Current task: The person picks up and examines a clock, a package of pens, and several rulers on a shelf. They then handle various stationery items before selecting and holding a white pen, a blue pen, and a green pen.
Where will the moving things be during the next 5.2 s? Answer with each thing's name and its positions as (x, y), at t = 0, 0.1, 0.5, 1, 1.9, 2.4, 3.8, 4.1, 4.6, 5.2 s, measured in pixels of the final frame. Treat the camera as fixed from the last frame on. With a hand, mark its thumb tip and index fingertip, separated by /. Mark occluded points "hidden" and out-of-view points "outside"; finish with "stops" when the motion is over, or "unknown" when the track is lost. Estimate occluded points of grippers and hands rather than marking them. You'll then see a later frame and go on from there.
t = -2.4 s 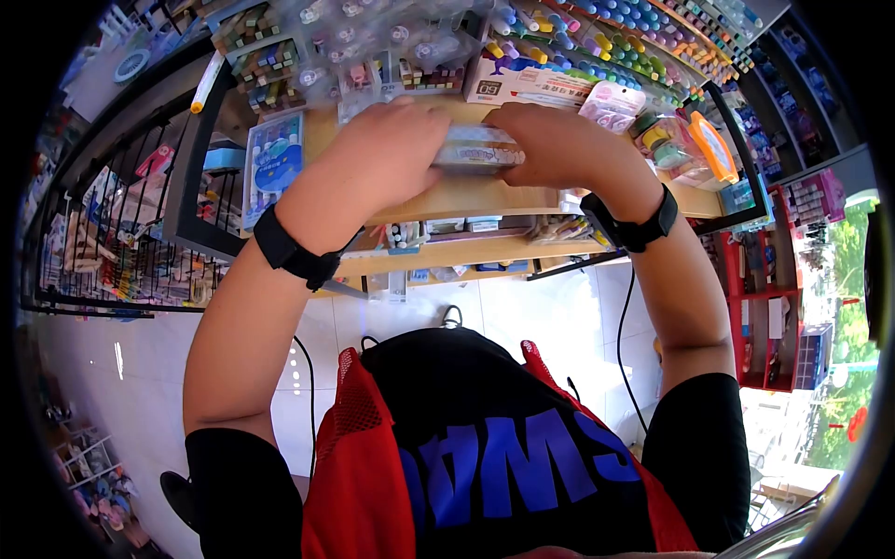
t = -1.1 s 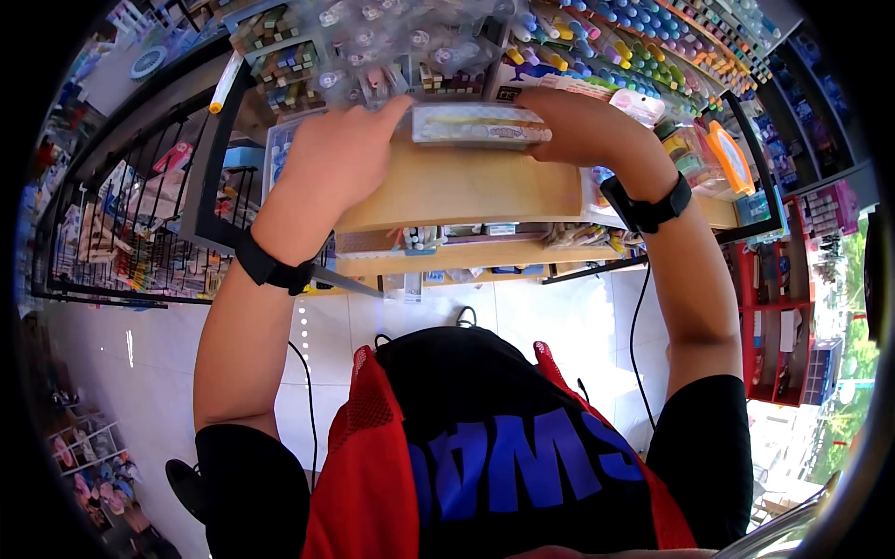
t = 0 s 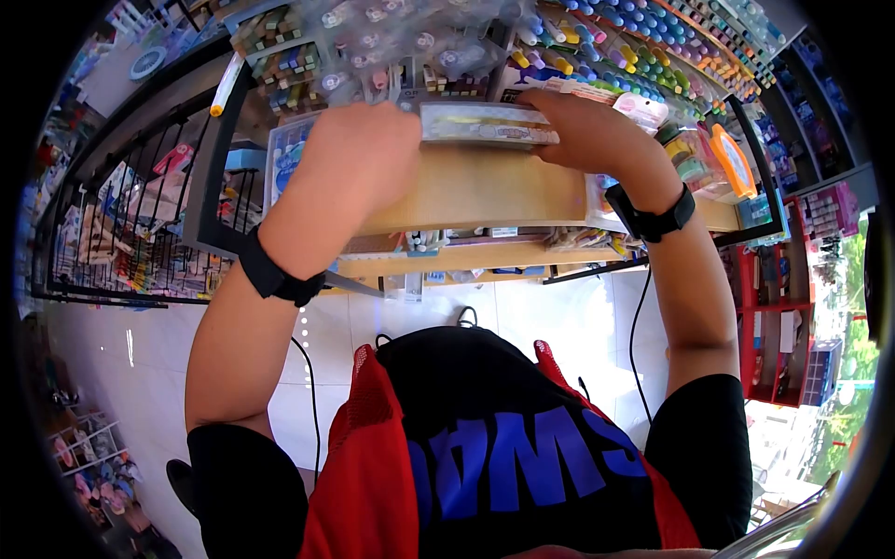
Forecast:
long clear plastic pencil case: (478, 124) (481, 125) (518, 127) (525, 123) (523, 120) (509, 120) stops
pack of colored markers: (607, 198) (607, 198) (607, 198) (607, 198) (607, 198) (627, 190) (456, 280) (478, 252) (338, 161) (299, 170)
left hand: (399, 144)/(397, 122) (435, 145)/(430, 114) (449, 137)/(463, 101) (469, 122)/(483, 109) (477, 133)/(505, 103) (566, 209)/(595, 164) (423, 320)/(440, 258) (337, 242)/(319, 199) (325, 266)/(309, 221) (319, 271)/(302, 236)
right hand: (541, 148)/(524, 99) (541, 147)/(526, 96) (572, 147)/(569, 97) (589, 147)/(590, 99) (623, 154)/(628, 114) (630, 230)/(665, 174) (496, 298)/(462, 263) (491, 280)/(477, 236) (343, 187)/(315, 149) (292, 214)/(284, 176)

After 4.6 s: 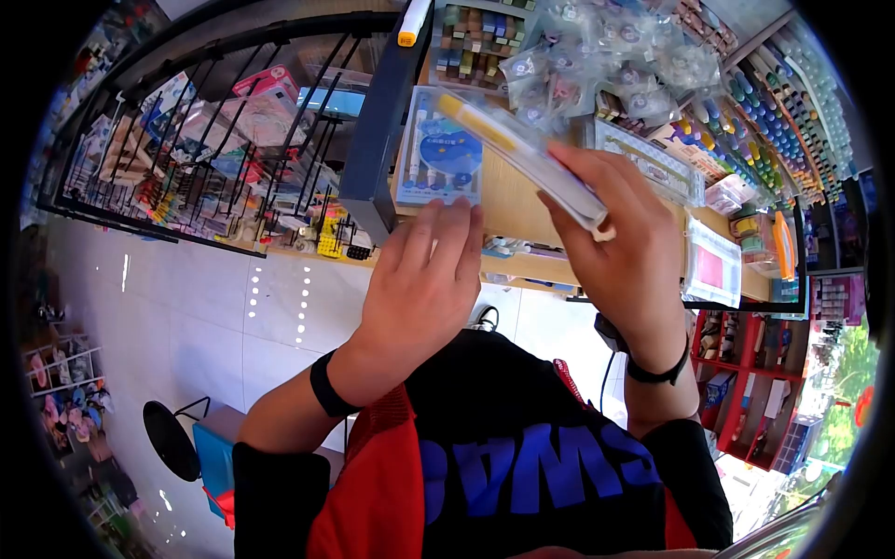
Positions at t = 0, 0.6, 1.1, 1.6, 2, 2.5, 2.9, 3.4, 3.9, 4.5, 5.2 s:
pack of colored markers: (523, 158) (447, 145) stops
white zip pouch with pink label: (713, 266) (713, 266) (713, 266) (714, 270) (701, 269) (616, 233) (571, 205) stops
left hand: (465, 261)/(469, 209) (456, 264)/(453, 223) (463, 272)/(472, 247) (606, 254)/(631, 233) (663, 195)/(692, 179) (580, 287)/(614, 250) (524, 245)/(549, 210) (529, 240)/(549, 200) unknown
right hand: (561, 198)/(556, 150) (465, 198)/(465, 152) (500, 233)/(494, 185) (699, 294)/(722, 268) (696, 300)/(710, 271) (617, 303)/(634, 261) (621, 272)/(627, 239) (626, 265)/(639, 233) (649, 293)/(671, 249) (690, 305)/(709, 279) (774, 315)/(798, 303)

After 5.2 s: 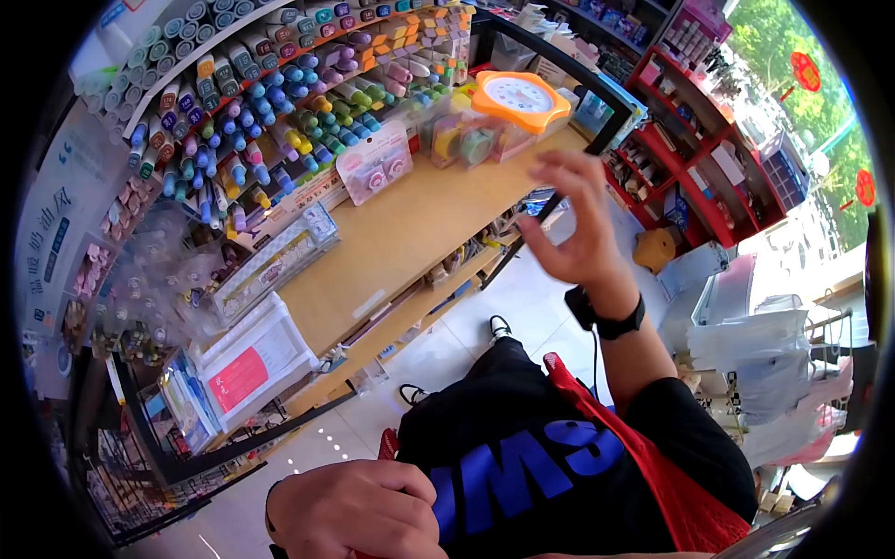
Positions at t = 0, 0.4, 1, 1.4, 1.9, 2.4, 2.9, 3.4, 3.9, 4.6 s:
orange star-shaped clock: (519, 98) (509, 99) (538, 77) (459, 211) (406, 254) (401, 245) (396, 239) (397, 237) (397, 243) (390, 249)
left hand: outside (660, 394)/(640, 421) (728, 375)/(733, 341) (511, 240)/(447, 210) (391, 268)/(365, 246) (389, 281)/(370, 268) (412, 292)/(390, 271) (416, 288)/(398, 271) (412, 296)/(395, 279) (399, 304)/(383, 285)
right hand: (527, 214)/(531, 169) (545, 133)/(534, 97) (584, 98)/(578, 78) (518, 243)/(494, 229) (448, 303)/(413, 222) (434, 280)/(410, 218) (450, 246)/(423, 208) (431, 213)/(409, 178) (399, 199)/(383, 155) (355, 186)/(385, 142)

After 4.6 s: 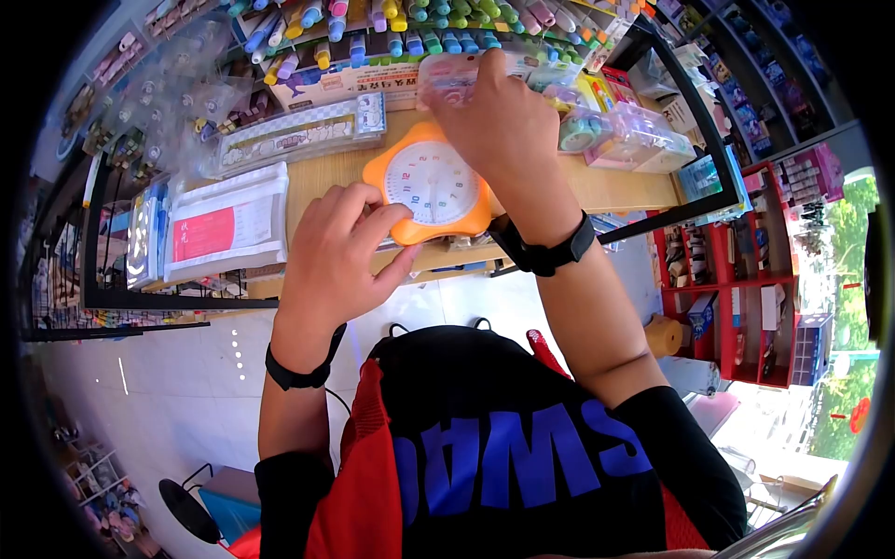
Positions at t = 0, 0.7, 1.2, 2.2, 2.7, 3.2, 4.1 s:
orange star-shaped clock: (431, 183) (428, 183) (420, 193) (467, 95) (470, 85) (463, 80) (463, 73)
pink correction tape pack: (459, 82) (480, 92) (518, 114) (619, 182) (618, 182) (519, 132) (466, 113)
left hand: (406, 246)/(401, 215) (390, 235)/(390, 203) (384, 221)/(370, 188) (432, 96)/(422, 46) (431, 84)/(425, 46) (422, 81)/(398, 53) (419, 76)/(406, 56)
right hand: (432, 98)/(489, 74) (453, 110)/(513, 86) (500, 144)/(556, 119) (611, 216)/(647, 177) (604, 219)/(644, 180) (499, 162)/(542, 129) (439, 134)/(494, 104)

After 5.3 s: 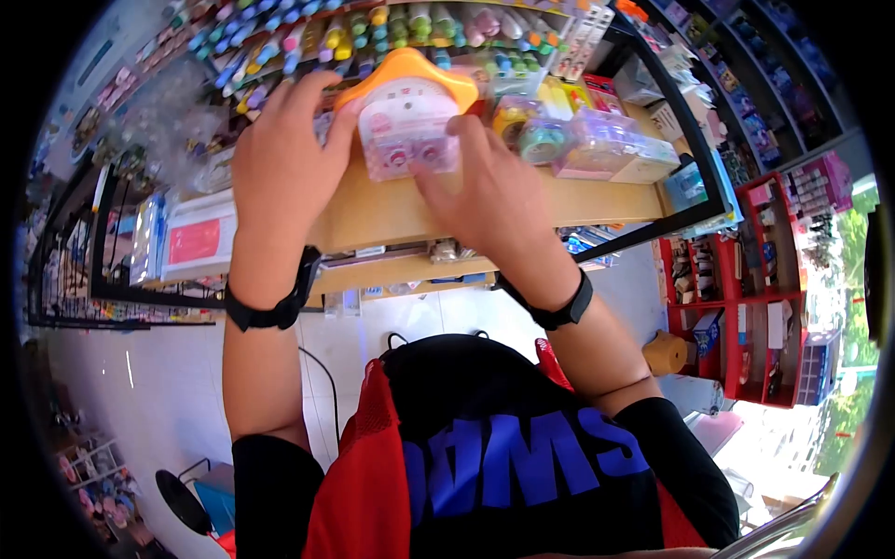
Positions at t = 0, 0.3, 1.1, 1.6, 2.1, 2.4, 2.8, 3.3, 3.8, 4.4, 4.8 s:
left hand: (352, 100)/(334, 81) (383, 159)/(380, 148) (551, 145)/(559, 121) (535, 139)/(546, 113) (534, 136)/(550, 112) (541, 141)/(556, 111) (616, 164)/(641, 131) (630, 197)/(647, 175) (654, 256)/(667, 231) (558, 279)/(565, 264) (561, 426)/(559, 413)
right hand: (421, 166)/(456, 130) (536, 220)/(559, 205) (652, 197)/(673, 177) (659, 198)/(680, 180) (658, 213)/(675, 194) (657, 235)/(675, 222) (661, 288)/(675, 273) unknown

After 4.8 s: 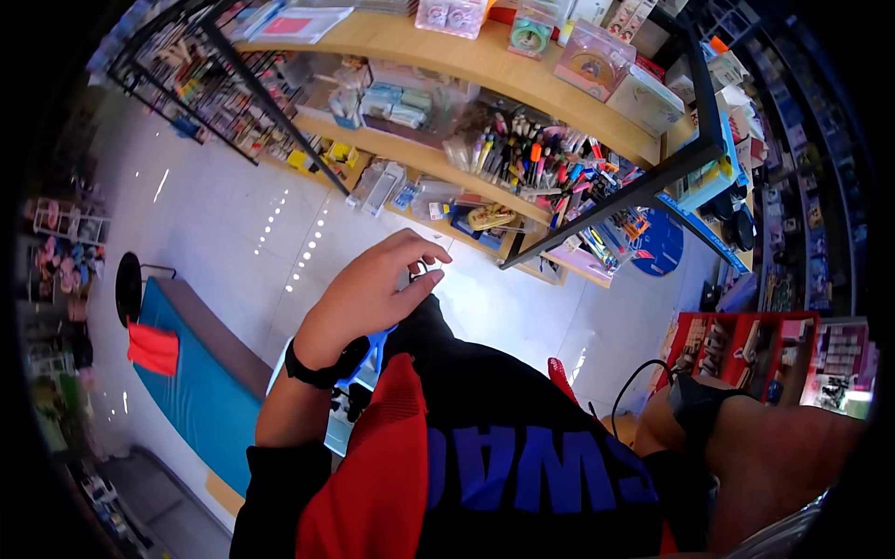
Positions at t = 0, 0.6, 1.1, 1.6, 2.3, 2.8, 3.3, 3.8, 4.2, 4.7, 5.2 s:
left hand: (437, 276)/(444, 259) (361, 367)/(359, 349) (303, 296)/(303, 287) (325, 124)/(302, 107) (133, 74)/(134, 68) (349, 198)/(353, 202) (383, 223)/(384, 224) (387, 233)/(389, 235) (381, 222)/(378, 223) (362, 252)/(361, 246) (281, 177)/(270, 154)

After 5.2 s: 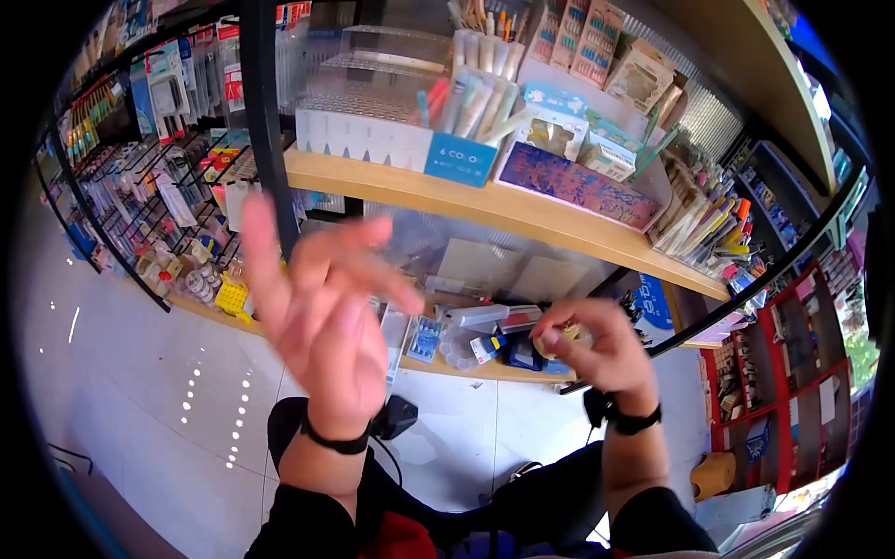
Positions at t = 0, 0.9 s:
left hand: (338, 315)/(268, 195) (405, 229)/(393, 193)
right hand: (544, 337)/(538, 331) (423, 60)/(431, 60)

